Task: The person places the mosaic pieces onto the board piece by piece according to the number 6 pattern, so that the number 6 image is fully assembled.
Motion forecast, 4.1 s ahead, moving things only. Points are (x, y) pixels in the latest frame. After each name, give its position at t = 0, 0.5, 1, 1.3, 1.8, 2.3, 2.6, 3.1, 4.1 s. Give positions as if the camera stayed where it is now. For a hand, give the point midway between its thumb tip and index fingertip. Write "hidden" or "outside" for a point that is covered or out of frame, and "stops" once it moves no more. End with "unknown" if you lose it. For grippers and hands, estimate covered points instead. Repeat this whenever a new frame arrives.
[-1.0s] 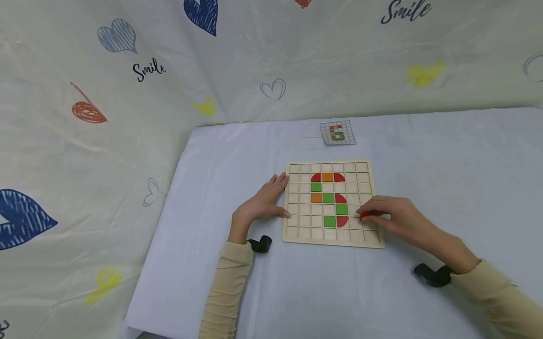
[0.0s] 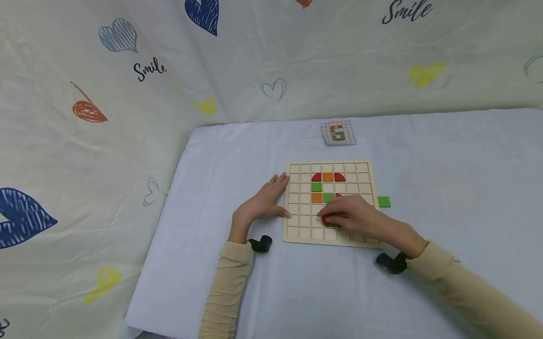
right hand: (330, 220) (321, 219) (322, 223) (326, 221) (354, 210) (382, 199) (390, 202) (392, 204) unknown

